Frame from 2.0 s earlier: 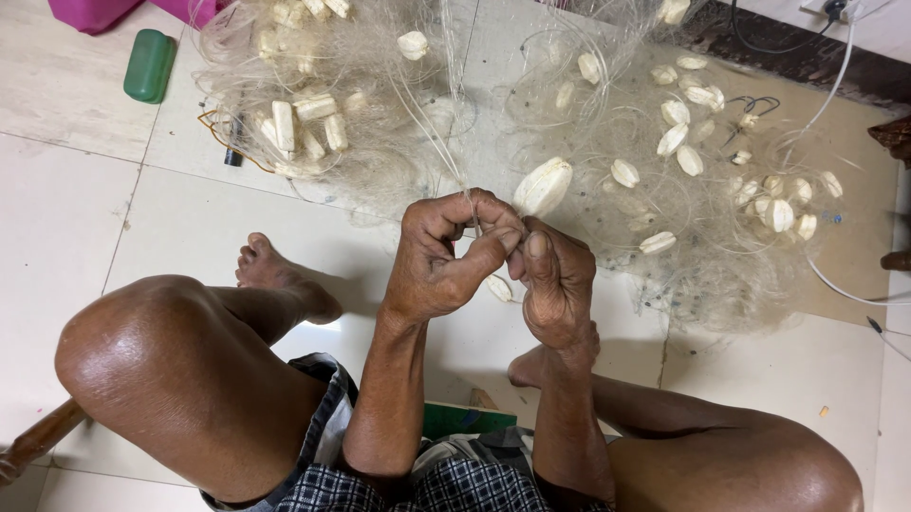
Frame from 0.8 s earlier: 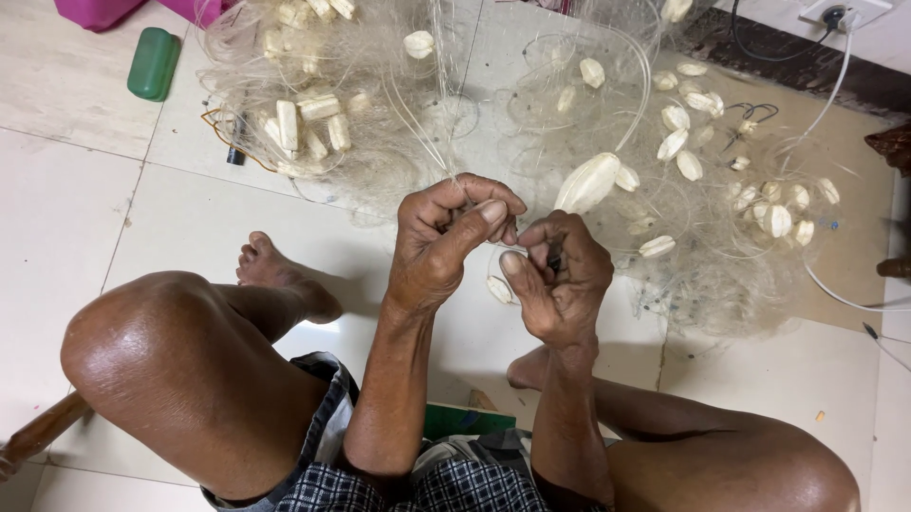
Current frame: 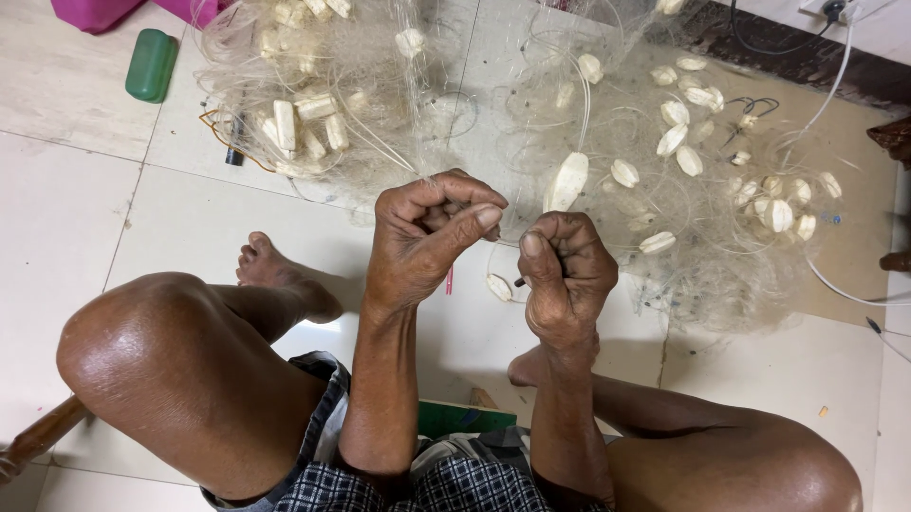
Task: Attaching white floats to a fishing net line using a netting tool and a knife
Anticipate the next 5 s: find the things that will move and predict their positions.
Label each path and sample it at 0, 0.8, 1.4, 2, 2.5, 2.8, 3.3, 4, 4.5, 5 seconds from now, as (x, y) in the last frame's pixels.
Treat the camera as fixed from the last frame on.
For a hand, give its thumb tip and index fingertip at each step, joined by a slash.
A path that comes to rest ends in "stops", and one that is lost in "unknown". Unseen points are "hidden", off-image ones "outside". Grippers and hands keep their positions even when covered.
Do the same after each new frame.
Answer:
large white oval float: (567, 182) (546, 189) (505, 196) (507, 197) (509, 196) (503, 195) (495, 190) (551, 208) (547, 221) (545, 222)
knife with dark handle: (521, 282) hidden hidden hidden hidden hidden (505, 281) (551, 242) stops
clear fishing net line: (420, 174) (416, 173) (436, 181) (442, 188) (447, 189) (425, 173) (391, 164) (451, 162) (454, 157) (454, 150)
left hand: (493, 213)/(495, 202) (492, 234)/(489, 229) (507, 236)/(505, 235) (516, 252)/(514, 248) (518, 252)/(516, 251) (493, 223)/(494, 223) (407, 170)/(420, 178) (469, 179)/(477, 173) (506, 209)/(507, 196) (487, 186)/(490, 188)
right hand: (534, 238)/(527, 240) (538, 243)/(527, 241) (516, 238)/(502, 261) (529, 244)/(507, 284) (529, 244)/(506, 287) (512, 257)/(510, 300) (519, 192)/(500, 206) (558, 224)/(557, 182) (551, 242)/(560, 199) (549, 244)/(558, 200)

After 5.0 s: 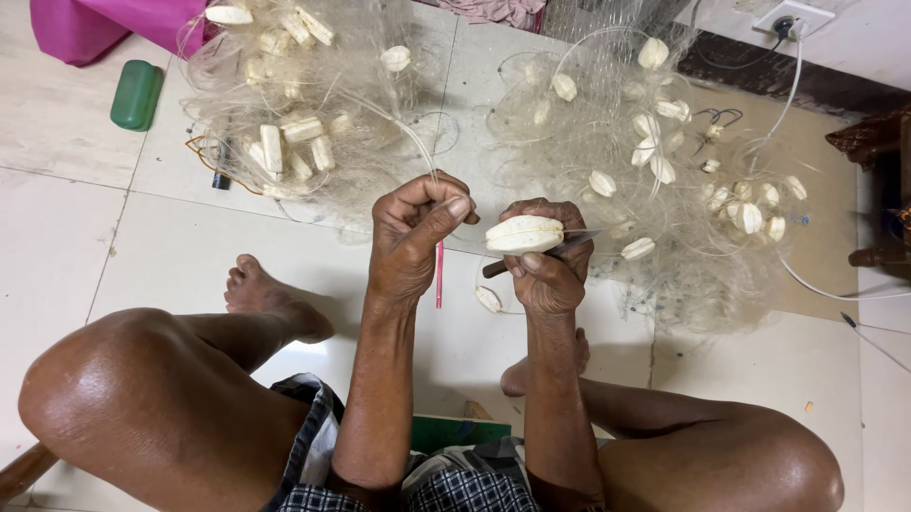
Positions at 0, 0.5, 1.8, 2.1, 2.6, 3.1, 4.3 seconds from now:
large white oval float: (524, 235) (512, 247) (534, 202) (510, 201) (477, 201) (461, 209) (424, 189)
knife with dark handle: (535, 253) (524, 263) (515, 251) (480, 252) (452, 245) (451, 250) (339, 325)
clear fishing net line: (431, 168) (399, 180) (380, 182) (348, 176) (330, 178) (329, 175) (289, 175)
left hand: (464, 202)/(468, 204) (429, 184)/(441, 185) (352, 175)/(363, 173) (356, 186)/(362, 182) (355, 187)/(372, 180) (336, 186)/(366, 195) (305, 182)/(332, 168)
right hand: (529, 256)/(536, 213) (515, 269)/(523, 225) (542, 220)/(554, 183) (516, 219)/(530, 182) (487, 219)/(487, 180) (479, 221)/(473, 192) (433, 269)/(453, 268)

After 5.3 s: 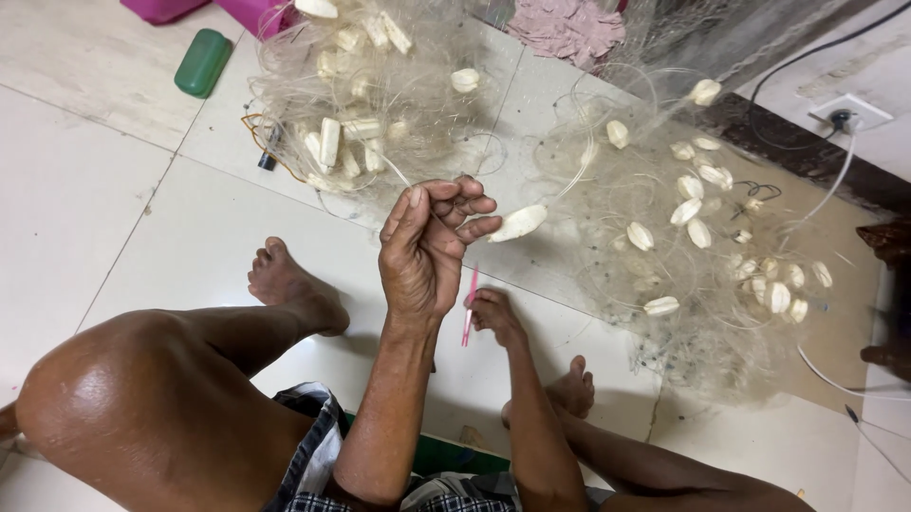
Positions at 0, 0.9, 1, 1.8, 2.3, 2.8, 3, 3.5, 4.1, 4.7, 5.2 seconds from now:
large white oval float: (518, 223) (631, 294) (632, 300) (608, 290) (611, 283) (613, 284) (613, 284) (609, 281) (601, 279) (584, 270) (564, 259)
pink netting needle: (470, 304) (849, 301) (893, 302) (695, 254) (730, 246) (809, 220) (800, 240) (774, 228) (635, 271) (727, 185) outside
clear fishing net line: (403, 179) (463, 217) (464, 223) (452, 214) (456, 217) (460, 214) (460, 215) (464, 215) (504, 213) (480, 208) (454, 202)
left hand: (416, 195)/(449, 190) (474, 239)/(515, 254) (475, 245)/(517, 260) (474, 241)/(510, 216) (479, 244)/(512, 220) (485, 243)/(520, 219) (485, 244)/(521, 221) (486, 243)/(519, 221) (548, 275)/(554, 240) (522, 257)/(526, 255) (492, 238)/(494, 239)
right hand: (467, 304)/(468, 302) (802, 286)/(789, 259) (815, 290)/(800, 247) (669, 248)/(677, 230) (691, 241)/(713, 226) (798, 216)/(800, 205) (765, 222)/(775, 213) (776, 217)/(729, 182) (619, 257)/(613, 259) (694, 177)/(669, 185) outside

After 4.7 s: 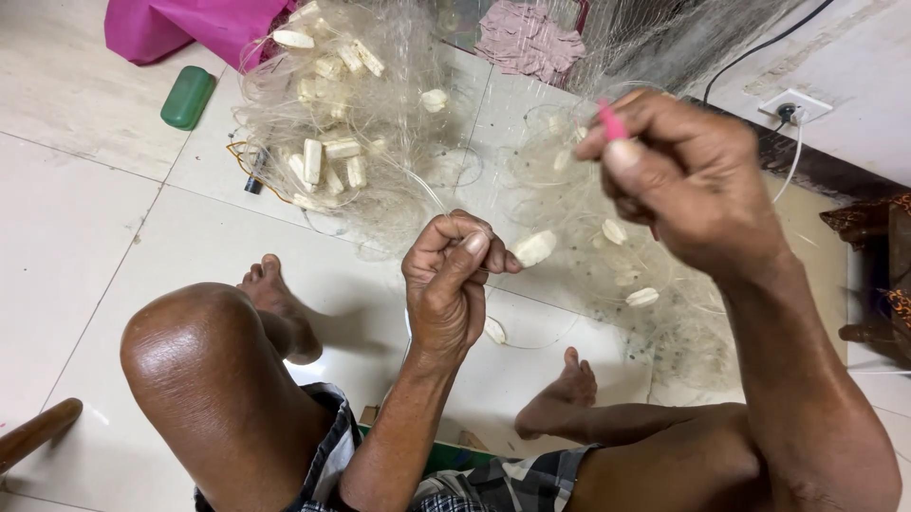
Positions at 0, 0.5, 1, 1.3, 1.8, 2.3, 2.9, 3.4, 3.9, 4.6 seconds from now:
large white oval float: (534, 249) (517, 242) (528, 234) (531, 232) (520, 231) (559, 197) (549, 209) (547, 220) (544, 215) (526, 230)
pink netting needle: (623, 149) (846, 150) (757, 100) (588, 196) (579, 219) (617, 205) (603, 219) (604, 220) (603, 221) (617, 227)
clear fishing net line: (436, 199) (412, 196) (407, 195) (400, 199) (398, 196) (412, 197) (462, 191) (456, 195) (411, 197) (393, 190)
left hand: (477, 241)/(481, 240) (450, 227)/(452, 228) (425, 212)/(445, 209) (433, 222)/(443, 210) (430, 219)/(434, 206) (431, 209)/(433, 202) (488, 227)/(485, 226) (467, 209)/(491, 247) (437, 201)/(461, 199) (421, 207)/(440, 192)
right hand: (615, 155)/(595, 164) outside/(902, 20) (789, 103)/(749, 101) (606, 197)/(594, 196) (532, 211)/(546, 191) (580, 172)/(601, 162) (564, 190)/(588, 179) (556, 210)/(581, 189) (557, 203)/(581, 185) (576, 197)/(588, 180)

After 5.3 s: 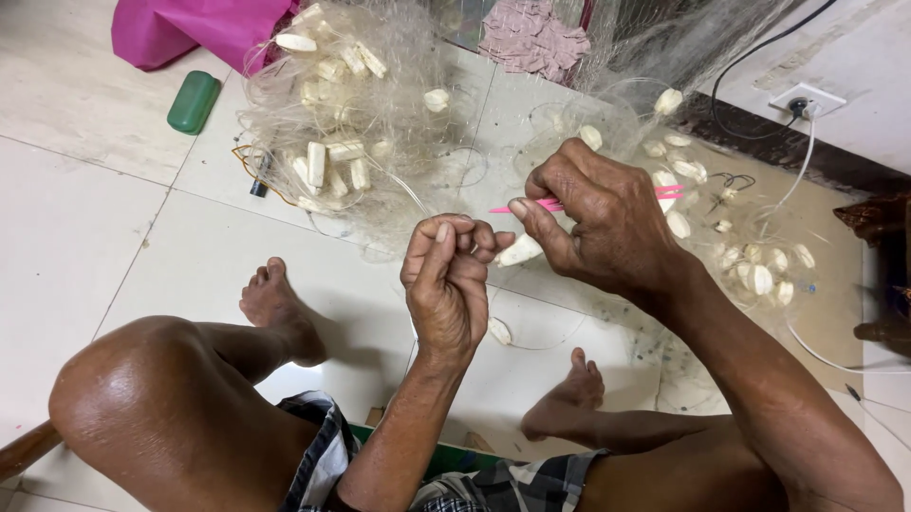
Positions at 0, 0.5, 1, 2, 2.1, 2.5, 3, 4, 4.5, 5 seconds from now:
large white oval float: (522, 249) (523, 255) (527, 271) (536, 257) (537, 256) (540, 251) (545, 260) (540, 268) (530, 262) (526, 261)
pink netting needle: (587, 201) (583, 198) (564, 210) (549, 227) (543, 228) (491, 360) (556, 210) (561, 226) (585, 278) (585, 281)
clear fishing net line: (421, 206) (428, 206) (442, 205) (463, 208) (464, 208) (449, 200) (450, 200) (463, 206) (455, 199) (459, 194)
left hand: (445, 230)/(466, 226) (447, 231)/(470, 230) (457, 227)/(480, 227) (509, 246)/(503, 231) (507, 245)/(504, 234) (486, 232)/(489, 221) (491, 241)/(494, 234) (503, 245)/(507, 236) (485, 233)/(490, 222) (489, 244)/(486, 224)
right hand: (521, 205)/(539, 202) (520, 200)/(538, 201) (521, 228)/(527, 211) (500, 243)/(493, 236) (495, 240)/(492, 237) (497, 349)/(516, 369) (528, 270)/(531, 208) (543, 212)/(544, 211) (561, 250)/(563, 259) (559, 254)/(565, 267)

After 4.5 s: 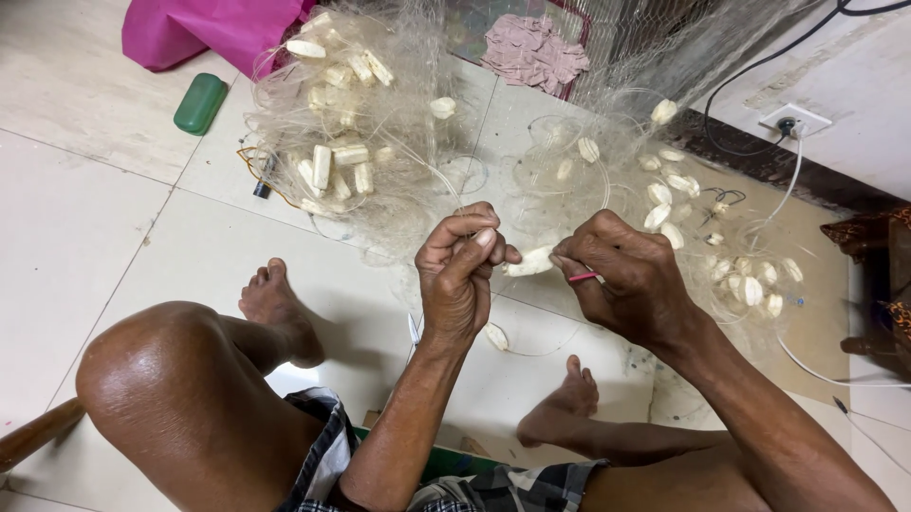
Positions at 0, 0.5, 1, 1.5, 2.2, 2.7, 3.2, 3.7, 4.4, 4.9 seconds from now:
large white oval float: (531, 262) (527, 261) (541, 263) hidden hidden hidden (518, 275) (516, 259) (530, 268) (532, 273)
pink netting needle: (584, 277) (583, 281) (576, 295) (585, 289) (574, 283) (573, 282) (559, 303) (564, 338) (452, 394) (452, 407)
clear fishing net line: (458, 201) (462, 195) (475, 207) (466, 207) (466, 208) (468, 211) (446, 205) (454, 204) (436, 204) (439, 206)
left hand: (487, 233)/(492, 223) (490, 244)/(488, 226) (516, 251)/(510, 237) (502, 252)/(499, 234) (493, 251)/(493, 235) (497, 258)/(492, 242) (477, 259)/(473, 251) (488, 250)/(484, 250) (470, 252)/(467, 245) (472, 253)/(470, 246)
right hand: (561, 251)/(562, 260) (559, 254)/(565, 267) (551, 267)/(555, 279) (536, 279)/(532, 291) (522, 273)/(519, 282) (519, 278)/(520, 284) (531, 307)/(533, 253) (522, 334)/(509, 325) (412, 397)/(400, 371) (407, 429)/(394, 401)

